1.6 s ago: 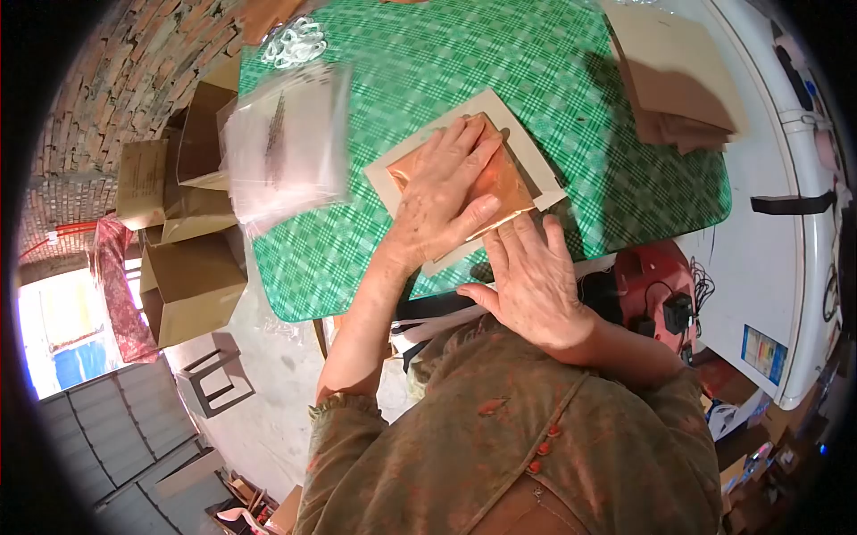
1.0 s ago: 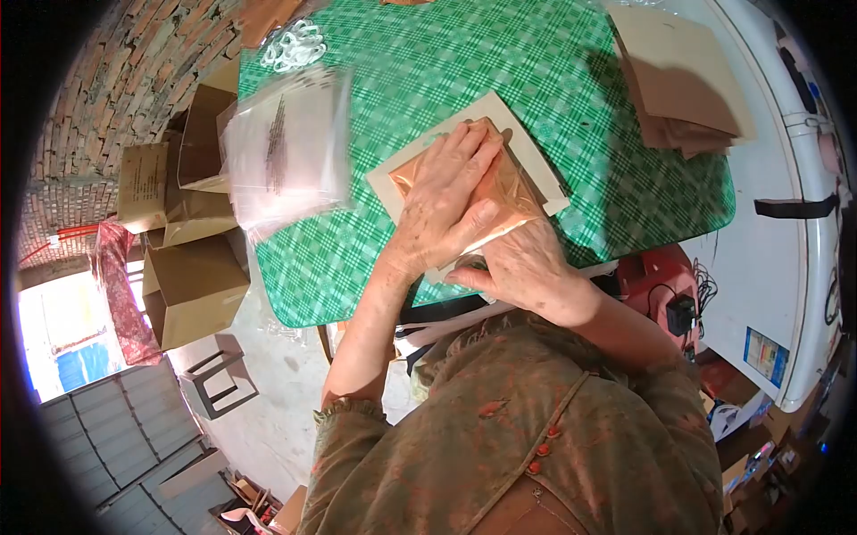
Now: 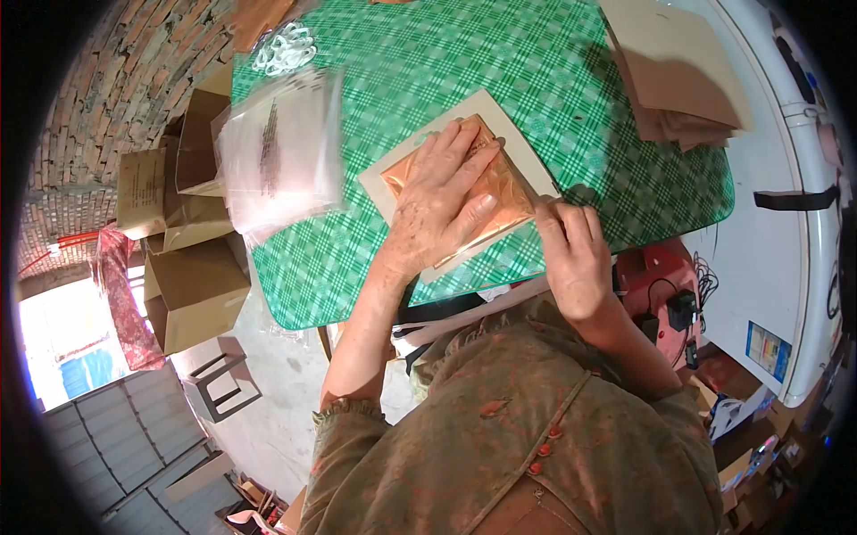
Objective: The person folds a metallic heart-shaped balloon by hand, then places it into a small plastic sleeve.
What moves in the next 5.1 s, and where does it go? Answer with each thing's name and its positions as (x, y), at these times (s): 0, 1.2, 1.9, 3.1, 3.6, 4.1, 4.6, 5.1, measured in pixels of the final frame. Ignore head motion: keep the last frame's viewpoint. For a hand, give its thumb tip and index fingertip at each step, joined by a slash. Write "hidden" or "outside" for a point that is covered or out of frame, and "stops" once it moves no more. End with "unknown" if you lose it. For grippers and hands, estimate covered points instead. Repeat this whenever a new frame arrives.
right hand: (549, 237)/(541, 209) (538, 198)/(537, 162) (532, 182)/(510, 142) (536, 184)/(516, 166) (590, 241)/(572, 223) (597, 250)/(582, 234) (578, 226)/(574, 221) (547, 343)/(550, 339)

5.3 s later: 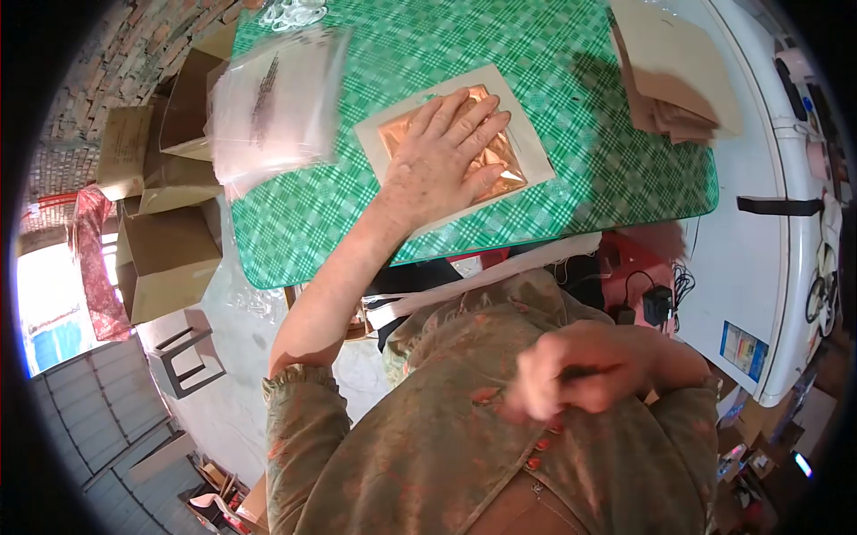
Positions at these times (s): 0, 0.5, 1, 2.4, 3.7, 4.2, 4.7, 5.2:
folded copper balloon in clear sleeve with card backing: (455, 147) (470, 202) (477, 202) (461, 203) (325, 208) (319, 328) (330, 320) (297, 308)
left hand: (496, 168)/(505, 116) (518, 252)/(538, 190) (487, 250)/(479, 175) (400, 269)/(386, 258) (259, 293)/(266, 298) (303, 351)/(307, 354) (317, 330)/(327, 332) (183, 238)/(183, 231)
right hand: (565, 400)/(563, 392) (568, 268)/(545, 252) (560, 265)/(548, 248) (549, 227)/(549, 204) (524, 213)/(518, 186) (490, 45)/(478, 32) outside outside

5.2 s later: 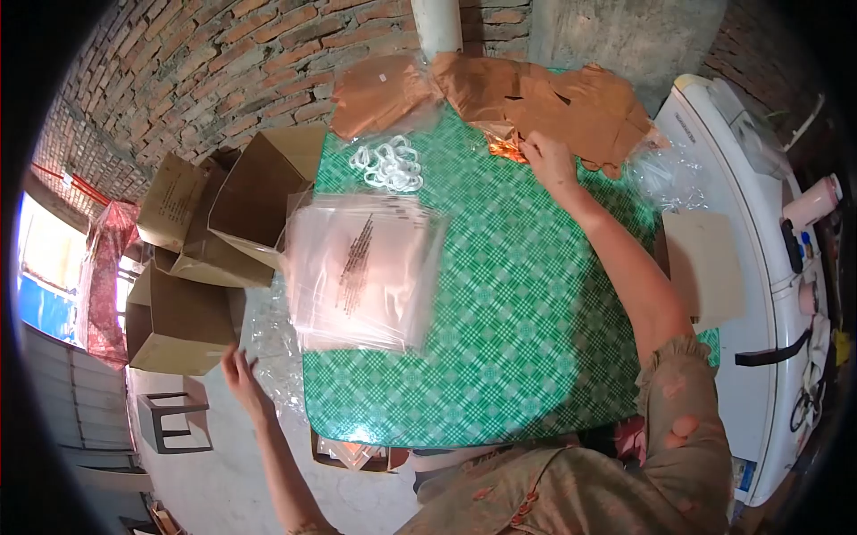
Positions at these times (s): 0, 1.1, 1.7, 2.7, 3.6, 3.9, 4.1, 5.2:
copper foil letter A balloon: (542, 112) (515, 234) (532, 334) (518, 294) stops
bundle of copper foil balloons: (383, 94) (383, 94) (383, 94) (383, 94) (379, 88) (386, 91) (387, 86) (528, 457)
large clear plastic bag: (387, 96) (387, 96) (387, 96) (387, 96) (385, 91) (390, 94) (391, 89) (527, 449)
left hand: (237, 353)/(236, 344) (501, 307)/(515, 302) (513, 432)/(506, 396) (237, 316)/(232, 331) (386, 124)/(374, 105) (389, 116)/(378, 111) (386, 96)/(379, 92) (425, 480)/(427, 425)
right hand: (521, 144)/(529, 147) (548, 205)/(549, 203) (583, 307)/(579, 287) outside (452, 165)/(449, 144) (455, 163)/(449, 145) (454, 160)/(452, 146) (619, 392)/(615, 373)

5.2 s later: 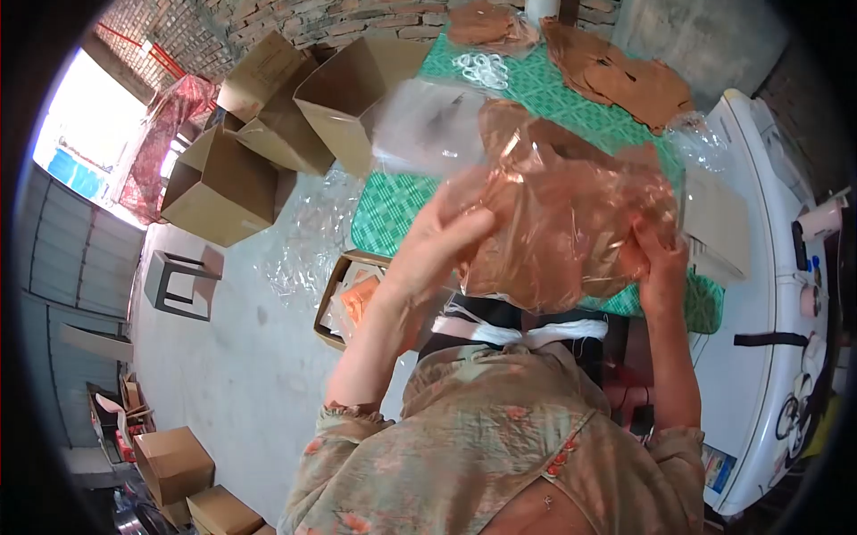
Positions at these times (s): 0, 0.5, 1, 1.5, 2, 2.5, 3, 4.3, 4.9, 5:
bundle of copper foil balloons: (562, 227) (573, 291) (580, 283) (587, 286) (544, 263) (504, 270) (487, 296) (500, 293) (497, 304) (499, 313)
large clear plastic bag: (562, 221) (577, 272) (576, 266) (580, 276) (548, 275) (496, 282) (464, 276) (459, 243) (453, 255) (460, 270)
left hand: (481, 200)/(489, 178) (537, 224)/(538, 241) (558, 252)/(555, 232) (559, 256)/(556, 249) (509, 281)/(519, 271) (465, 344)/(448, 327) (391, 261)/(387, 287) (384, 212)/(389, 208) (349, 189)/(349, 175) (387, 213)/(384, 202)
right hand: (637, 221)/(634, 212) (713, 287)/(656, 243) (574, 263)/(590, 262) (594, 273)/(583, 257) (560, 290)/(570, 285) (536, 326)/(538, 297) (525, 307)/(524, 268) (532, 284)/(520, 251) (530, 312)/(527, 288) (529, 325)/(531, 301)

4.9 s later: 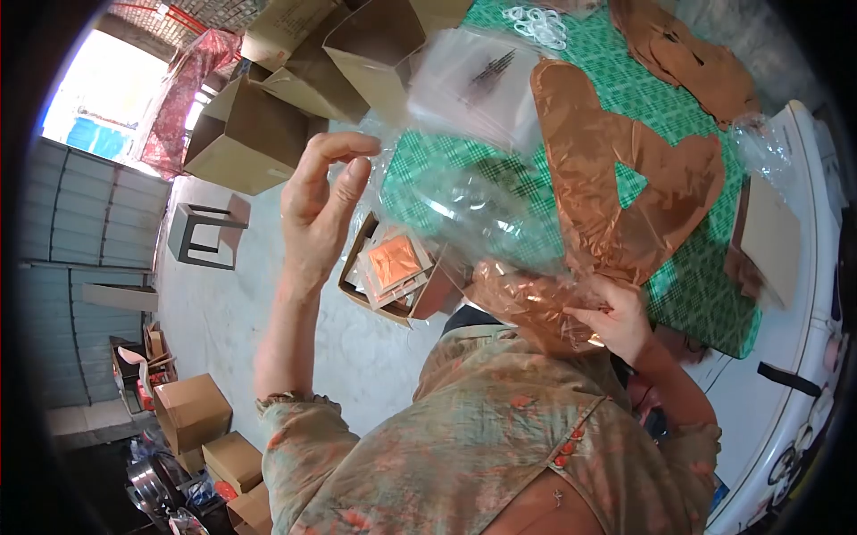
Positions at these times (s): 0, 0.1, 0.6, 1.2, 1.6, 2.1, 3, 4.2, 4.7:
bundle of copper foil balloons: (538, 305) (539, 311) (548, 316) (572, 321) (572, 321) (606, 313) (600, 309) (595, 323) (562, 338)
large clear plastic bag: (495, 241) (501, 255) (522, 265) (542, 280) (542, 268) (576, 268) (577, 253) (574, 311) (526, 332)
left hand: (372, 165)/(373, 146) (420, 194)/(418, 178) (467, 188)/(464, 177) (500, 243)/(486, 216) (492, 218)/(486, 211) (496, 219)/(489, 213) (490, 221)/(479, 214) (556, 339)/(589, 303) (490, 342)/(516, 303)
right hand: (572, 314)/(573, 286) (567, 324)/(574, 299) (590, 325)/(597, 308) (602, 338)/(609, 321) (608, 347)/(605, 331) (641, 258)/(643, 248) (649, 282)/(657, 297) (631, 341)/(639, 299) (609, 368)/(606, 344)

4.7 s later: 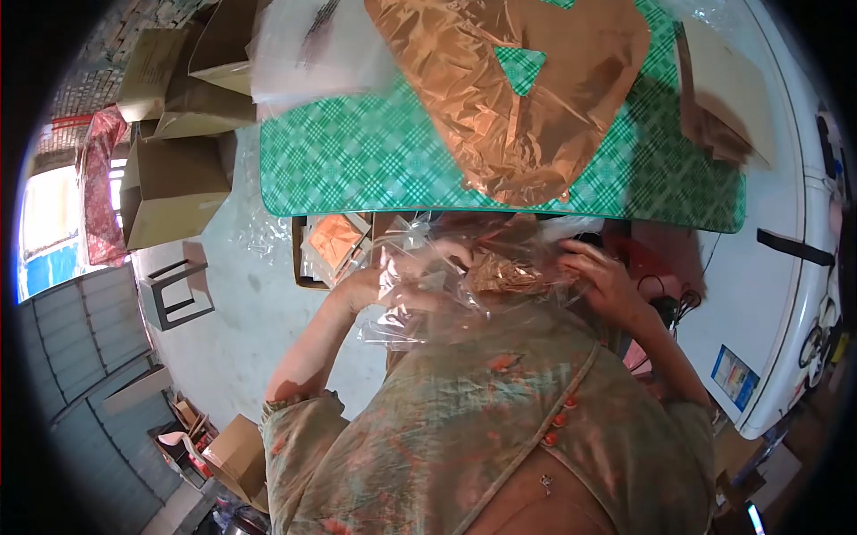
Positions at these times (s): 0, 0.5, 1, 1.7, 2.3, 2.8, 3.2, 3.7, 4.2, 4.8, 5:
bundle of copper foil balloons: (506, 267) (442, 253) (311, 264) (171, 342) (148, 194) (228, 44) (331, 8) outside outside outside outside
large clear plastic bag: (462, 274) (425, 259) (327, 244) (159, 92) hidden hidden hidden hidden hidden hidden hidden
left hand: (426, 299)/(441, 246) (434, 288)/(440, 248) (277, 266)/(276, 232) (169, 367)/(166, 357) (119, 242)/(124, 213) (170, 73)/(194, 48) outside outside outside outside outside
right hand: (576, 282)/(563, 257) (498, 265)/(483, 247) (367, 164)/(386, 177) (209, 27)/(214, 34) (186, 101)/(194, 70) (289, 202)/(260, 151) outside (745, 38)/outside (643, 112)/(630, 27) (653, 84)/(661, 28) (656, 86)/(641, 69)

